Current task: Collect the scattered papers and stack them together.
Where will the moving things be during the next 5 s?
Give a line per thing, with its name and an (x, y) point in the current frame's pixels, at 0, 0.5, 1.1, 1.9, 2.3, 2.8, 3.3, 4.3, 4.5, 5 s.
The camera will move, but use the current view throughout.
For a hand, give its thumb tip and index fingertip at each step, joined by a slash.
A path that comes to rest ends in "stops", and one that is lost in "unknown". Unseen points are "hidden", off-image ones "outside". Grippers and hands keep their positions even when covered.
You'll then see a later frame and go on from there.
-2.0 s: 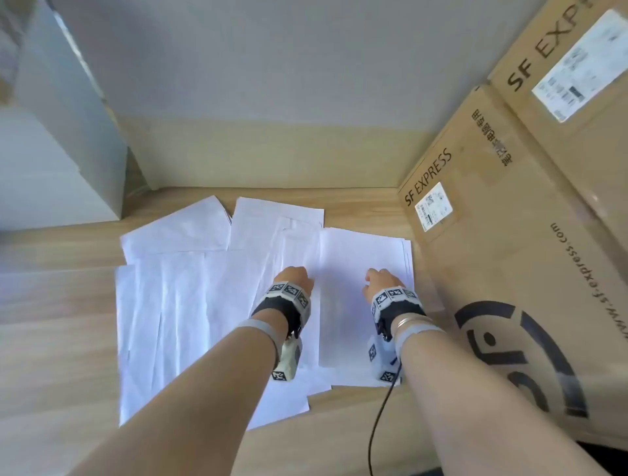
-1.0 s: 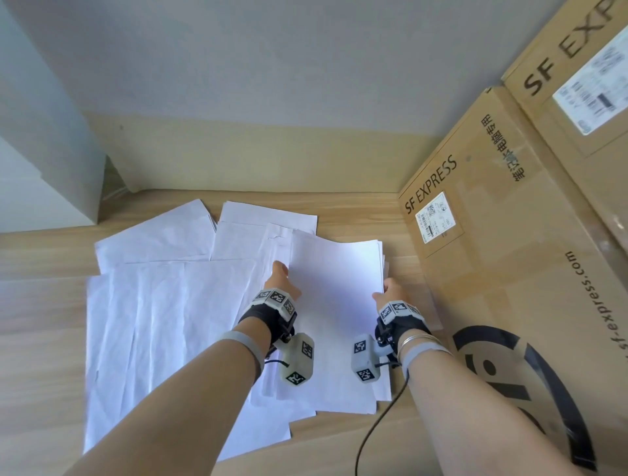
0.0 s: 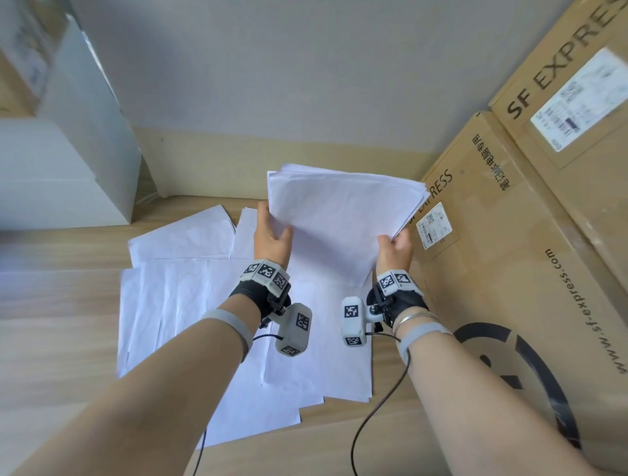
stack of white paper: (336, 231) (333, 235) (347, 268) (272, 283) (254, 281) (239, 288) (224, 298) (248, 304) (252, 305) (278, 292)
bundle of white sheets: (334, 339) (334, 339) (334, 339) (334, 339) (321, 300) (330, 258) (241, 282) hidden hidden hidden
few white sheets: hidden hidden hidden hidden hidden (310, 347) (310, 347) (314, 287) (310, 283) hidden
left hand: (287, 230)/(282, 205) (289, 247)/(281, 225) (298, 261)/(298, 270) (230, 292)/(229, 280) (214, 292)/(213, 281) (198, 299)/(197, 287) (213, 308)/(213, 293) (206, 317)/(202, 295) (209, 317)/(204, 296) (240, 305)/(229, 286)
right hand: (381, 239)/(384, 224) (360, 258)/(364, 252) (378, 290)/(379, 288) (339, 312)/(372, 287) (348, 309)/(361, 306) (389, 265)/(393, 271) (315, 282)/(315, 276) (307, 288)/(322, 294) (296, 287)/(312, 291) (311, 296)/(325, 294)

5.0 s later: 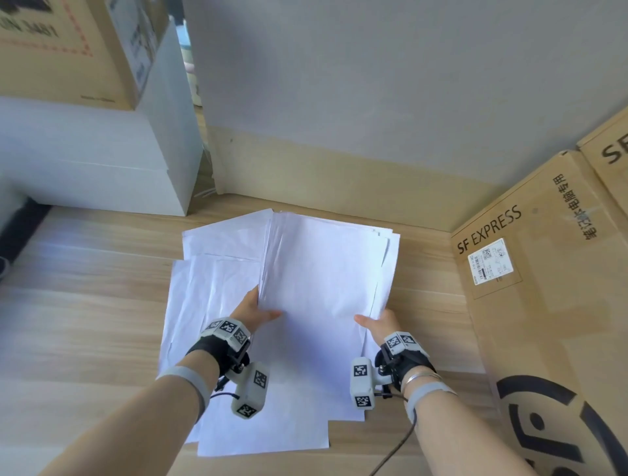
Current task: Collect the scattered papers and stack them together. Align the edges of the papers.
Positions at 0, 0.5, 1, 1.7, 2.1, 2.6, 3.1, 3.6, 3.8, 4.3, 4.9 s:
stack of white paper: (319, 306) (329, 252) (332, 260) (365, 315) (366, 319) (363, 324) (361, 327) (361, 338) (348, 326) (333, 325) (356, 321)
few white sheets: hidden hidden hidden (299, 275) (299, 275) (303, 276) (294, 238) (306, 272) (321, 303) hidden hidden
few white sheets: (265, 393) (265, 393) (265, 393) (265, 393) (265, 393) (265, 393) (265, 393) (265, 393) (265, 393) (265, 393) (264, 357)
left hand: (283, 315)/(273, 292) (282, 269)/(271, 241) (288, 283)/(275, 253) (255, 319)/(227, 281) (281, 308)/(259, 295) (280, 302)/(274, 293) (245, 266)/(244, 255) (255, 287)/(255, 277) (276, 316)/(265, 293) (284, 340)/(282, 309) (245, 333)/(225, 299)
right hand: (352, 316)/(365, 315) (363, 277)/(364, 271) (348, 288)/(355, 277) (387, 323)/(396, 326) (387, 325)/(395, 328) (384, 329)/(390, 334) (384, 332)/(391, 338) (364, 324)/(376, 332) (360, 322)/(364, 328) (349, 334)/(356, 327) (384, 343)/(389, 332)

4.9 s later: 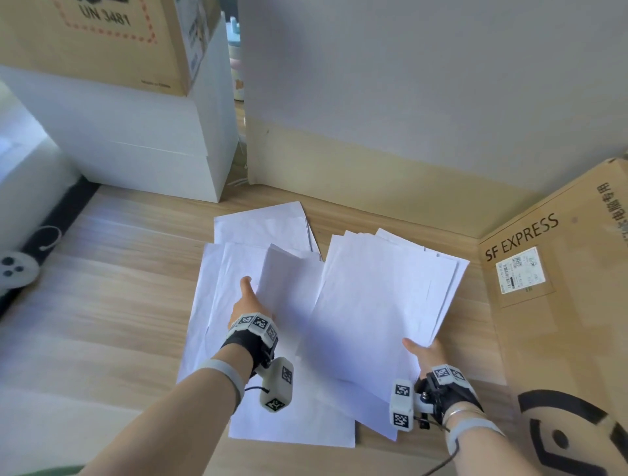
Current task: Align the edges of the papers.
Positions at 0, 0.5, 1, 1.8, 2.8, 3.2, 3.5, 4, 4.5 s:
stack of white paper: (375, 319) (376, 323) (377, 323) (384, 322) (365, 318) (370, 321) (374, 326) (374, 318) (359, 309)
few white sheets: (289, 334) (290, 342) (289, 317) (329, 313) hidden hidden hidden hidden hidden
few white sheets: (228, 299) (228, 299) (228, 299) (228, 299) (228, 299) (267, 312) (267, 301) (281, 262) (340, 307)
left hand: (267, 317)/(249, 284) (271, 321)/(265, 315) (259, 309)/(257, 286) (285, 295)/(283, 285) (262, 316)/(231, 282) (240, 313)/(221, 285) (230, 289)/(225, 274) (241, 259)/(236, 255) (305, 293)/(286, 277)
right hand: (401, 343)/(407, 333) (399, 343)/(407, 333) (401, 344)/(407, 335) (386, 336)/(390, 325) (396, 339)/(399, 326) (400, 340)/(404, 327) (406, 343)/(411, 332) (394, 333)/(405, 326) (374, 320)/(378, 311)

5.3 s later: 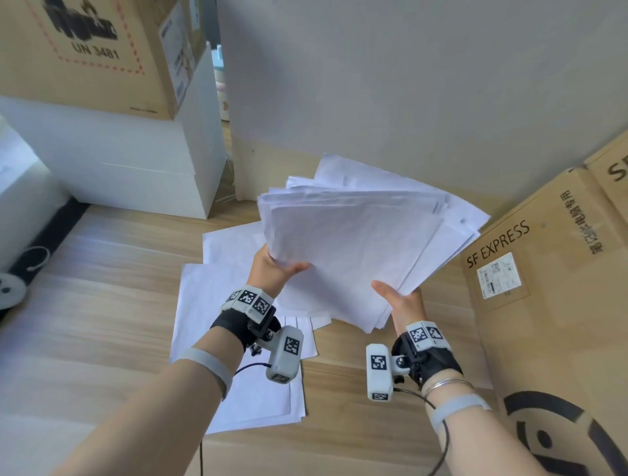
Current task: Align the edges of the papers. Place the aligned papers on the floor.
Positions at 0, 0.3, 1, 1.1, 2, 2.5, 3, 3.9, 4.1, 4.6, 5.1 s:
stack of white paper: (353, 250) (356, 262) (352, 260) (355, 261) (346, 256) (289, 264) (205, 270) (216, 286) (221, 287) (231, 300) (255, 303)
few white sheets: (235, 343) (235, 343) (235, 343) (235, 343) (235, 343) (235, 343) (235, 343) (270, 301) (319, 286) (252, 283) (177, 284)
left hand: (308, 263)/(298, 243) (311, 264)/(300, 238) (320, 252)/(303, 217) (317, 246)/(305, 219) (300, 267)/(295, 253) (256, 283)/(254, 266) (167, 297)/(165, 282) (175, 307)/(175, 295) (182, 308)/(181, 297) (204, 314)/(204, 303) (206, 301)/(216, 315)
right hand: (368, 283)/(376, 278) (370, 285)/(386, 270) (376, 268)/(390, 263) (380, 266)/(391, 264) (358, 293)/(364, 292) (318, 287)/(322, 287) (285, 310)/(305, 291) (360, 312)/(361, 310) (394, 303)/(394, 308) (354, 294)/(351, 292) (306, 305)/(312, 286)

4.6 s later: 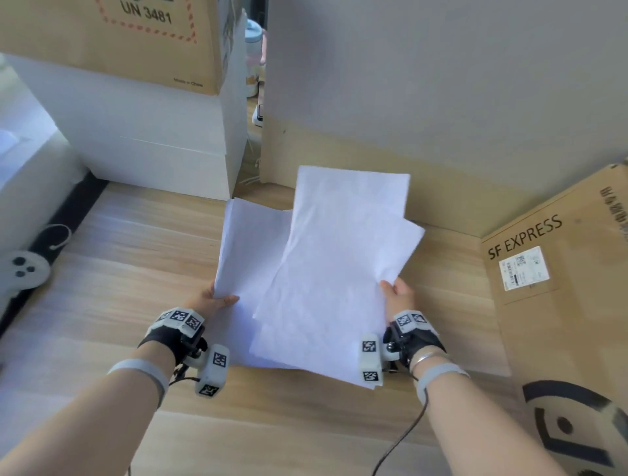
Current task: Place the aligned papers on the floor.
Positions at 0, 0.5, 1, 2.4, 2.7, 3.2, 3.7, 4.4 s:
stack of white paper: (260, 285) (286, 288) (259, 287) (272, 294) (295, 298) (298, 294) (339, 230) (345, 245)
few white sheets: (334, 275) (293, 280) hidden hidden hidden hidden hidden hidden
single white sheet: (321, 243) (321, 243) (321, 243) (355, 250) (326, 273) hidden hidden hidden
left hand: (235, 298)/(233, 287) (238, 285)/(248, 300) (220, 296)/(215, 285) (244, 302)/(234, 298) (261, 300)/(251, 295) (269, 301)/(259, 283) (293, 258)/(287, 244) (307, 240)/(297, 215)
right hand: (384, 282)/(380, 280) (337, 291)/(340, 272) (342, 290)/(364, 273) (374, 297)/(378, 289) (346, 318)/(348, 310) (337, 315)/(350, 290) (380, 253)/(383, 241) (373, 256)/(383, 246)

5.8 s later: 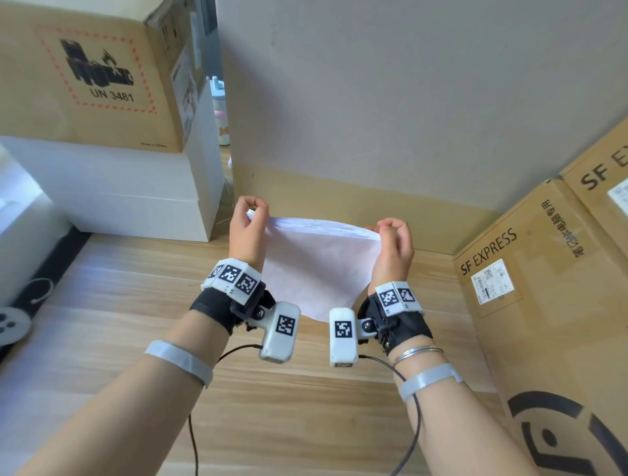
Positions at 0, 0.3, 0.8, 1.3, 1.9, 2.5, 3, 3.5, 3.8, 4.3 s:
stack of white paper: (319, 267) (318, 265) (313, 262) (312, 267) (304, 254) (303, 262) (301, 269) (282, 289) (282, 286) (272, 285)
left hand: (265, 208)/(265, 208) (274, 204)/(269, 209) (291, 243)/(264, 207) (275, 276)/(271, 268) (267, 277)/(261, 275) (263, 285)/(261, 268) (265, 286)/(260, 272) (258, 303)/(245, 300) (239, 292)/(237, 294) (227, 291)/(226, 293)
right hand: (381, 229)/(379, 229) (384, 226)/(369, 240) (359, 232)/(366, 222) (330, 284)/(337, 272) (322, 284)/(328, 286) (315, 294)/(323, 284) (313, 297)/(322, 287) (299, 309)/(325, 310) (299, 304)/(326, 305) (312, 295)/(314, 294)

